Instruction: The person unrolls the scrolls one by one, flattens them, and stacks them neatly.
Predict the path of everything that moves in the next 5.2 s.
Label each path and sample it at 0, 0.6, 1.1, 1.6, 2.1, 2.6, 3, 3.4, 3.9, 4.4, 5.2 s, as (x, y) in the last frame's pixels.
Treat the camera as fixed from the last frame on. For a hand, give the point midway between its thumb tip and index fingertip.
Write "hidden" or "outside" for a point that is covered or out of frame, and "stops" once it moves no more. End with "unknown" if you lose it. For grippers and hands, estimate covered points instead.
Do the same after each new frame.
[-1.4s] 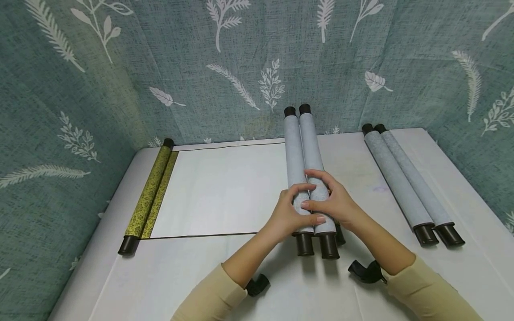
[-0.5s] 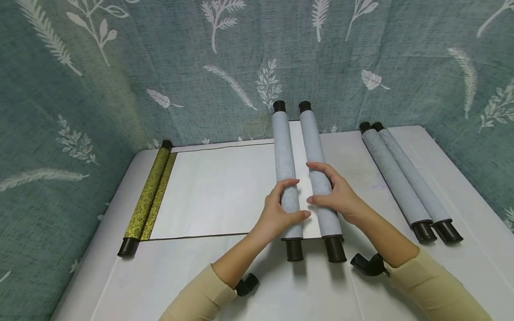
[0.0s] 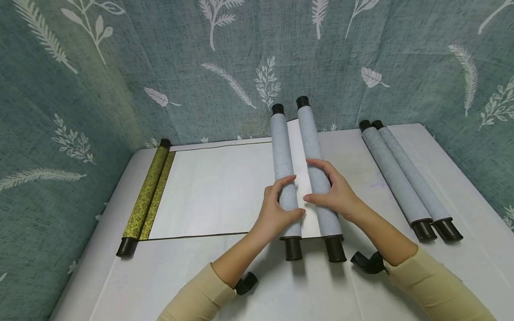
gray scroll with dark handles: (300, 172) (297, 176) (297, 175) (296, 177) (297, 178) (295, 179) (295, 182) (296, 183) (293, 183) (293, 184) (291, 187)
left hand: (293, 193) (282, 191) (286, 190) (279, 190) (281, 191) (270, 188) (265, 188) (269, 189) (256, 188) (257, 188) (245, 188)
right hand: (299, 178) (306, 177) (300, 176) (304, 176) (305, 175) (305, 176) (315, 172) (310, 175) (316, 174) (316, 173) (324, 171)

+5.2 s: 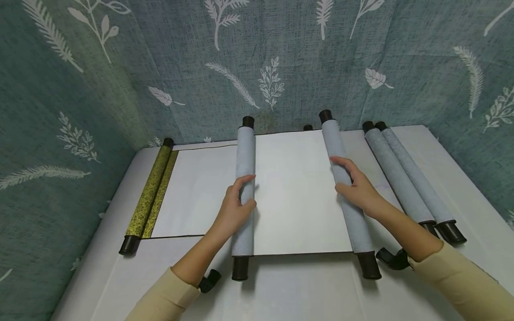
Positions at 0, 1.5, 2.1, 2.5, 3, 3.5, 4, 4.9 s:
left hand: (248, 187) (240, 193) (236, 192) (231, 191) (227, 191) (221, 193) (218, 192) (206, 190)
right hand: (327, 171) (331, 175) (334, 173) (335, 173) (338, 172) (340, 172) (348, 172) (351, 171)

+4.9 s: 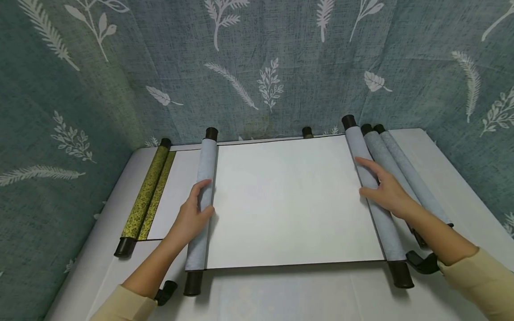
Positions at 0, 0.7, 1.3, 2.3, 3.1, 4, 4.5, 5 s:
gray scroll with dark handles: (287, 196) (287, 194) (285, 194) (283, 198) (279, 202) (277, 199) (278, 201) (273, 195)
left hand: (204, 192) (202, 191) (198, 190) (192, 195) (189, 199) (176, 194) (178, 199) (166, 189)
right hand: (350, 173) (352, 171) (352, 170) (354, 174) (357, 174) (367, 170) (368, 170) (364, 168)

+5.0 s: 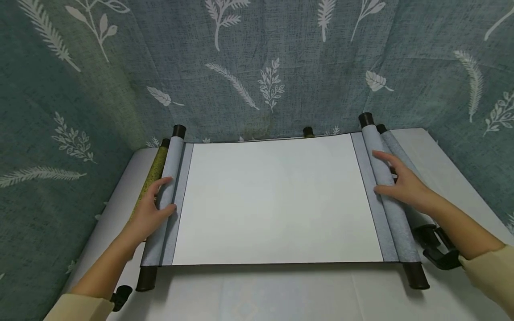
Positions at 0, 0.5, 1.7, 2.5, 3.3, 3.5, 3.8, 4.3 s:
gray scroll with dark handles: (275, 195) (261, 186) (244, 183) (247, 186) stops
left hand: (167, 189) (160, 182) (154, 180) (161, 183) (177, 172) (179, 172) (191, 174) (211, 180)
right hand: (366, 168) (348, 160) (319, 158) (325, 163) (346, 159) (354, 159) (369, 159) (395, 166)

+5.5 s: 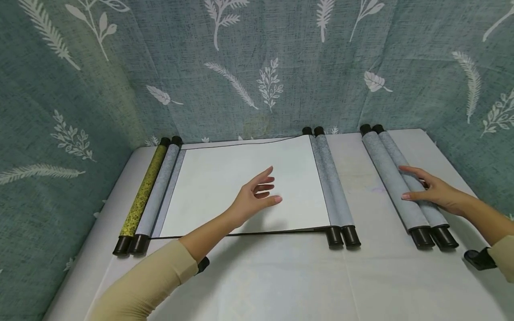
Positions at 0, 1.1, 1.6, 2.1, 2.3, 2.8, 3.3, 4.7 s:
gray scroll with dark handles: (401, 180) (401, 180) (401, 180) (401, 180) (401, 180) (401, 180) (395, 181) (377, 180)
left hand: (269, 182) (341, 183) (374, 183) (385, 183) (385, 184) (396, 197) (394, 194) (391, 196)
right hand: (394, 179) (392, 179) (393, 178) (394, 178) (393, 179) (392, 178) (386, 180) (370, 179)

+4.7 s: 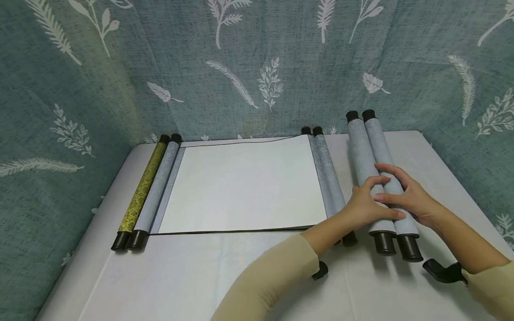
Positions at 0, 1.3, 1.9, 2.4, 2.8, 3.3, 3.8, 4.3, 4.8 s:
gray scroll with dark handles: (377, 176) (324, 173) (305, 175) (298, 176) (296, 176) (296, 179) (295, 180) (293, 180) (293, 183)
left hand: (389, 195) (333, 194) (310, 193) (293, 192) (290, 188) (282, 190) (280, 191) (274, 193) (266, 192)
right hand: (368, 178) (313, 178) (294, 180) (291, 180) (297, 178) (298, 178) (300, 178) (302, 179) (306, 178)

